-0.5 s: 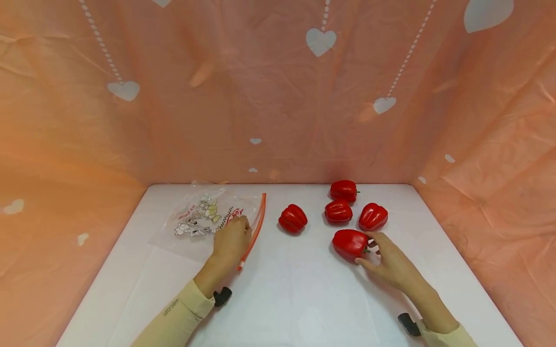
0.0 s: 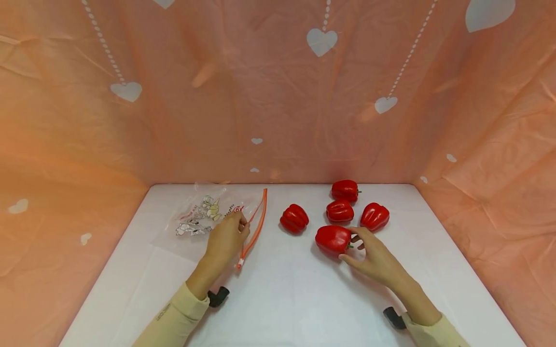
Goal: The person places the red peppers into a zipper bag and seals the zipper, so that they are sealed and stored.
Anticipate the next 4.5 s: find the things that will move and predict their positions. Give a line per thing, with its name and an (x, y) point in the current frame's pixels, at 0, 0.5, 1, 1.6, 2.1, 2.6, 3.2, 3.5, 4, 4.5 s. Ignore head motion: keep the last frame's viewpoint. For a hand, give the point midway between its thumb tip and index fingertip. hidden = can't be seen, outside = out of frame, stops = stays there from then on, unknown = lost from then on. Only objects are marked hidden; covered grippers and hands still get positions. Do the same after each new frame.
red bell pepper: (333, 240) (310, 236) (288, 235) (277, 230) (274, 229) (270, 229) (263, 228) (260, 227) (257, 226) (256, 226)
right hand: (339, 245) (316, 240) (294, 239) (282, 231) (279, 230) (276, 232) (266, 229) (263, 228) (259, 227) (258, 226)

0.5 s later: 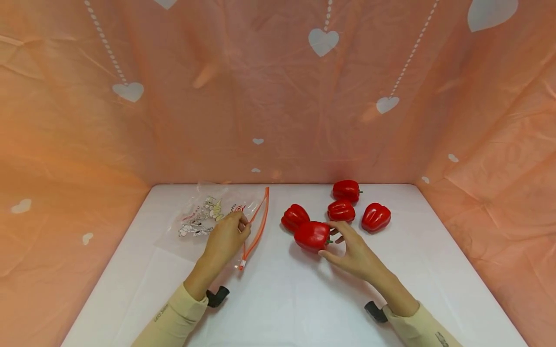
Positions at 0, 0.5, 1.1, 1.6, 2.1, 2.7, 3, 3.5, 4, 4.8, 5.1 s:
red bell pepper: (312, 236) (289, 235) (278, 230) (276, 229) (271, 229) (264, 228) (262, 227) (258, 226) (257, 226) (248, 226) (248, 226)
right hand: (318, 240) (295, 239) (284, 232) (280, 230) (277, 232) (268, 229) (265, 228) (261, 228) (260, 226) (267, 226) (279, 223)

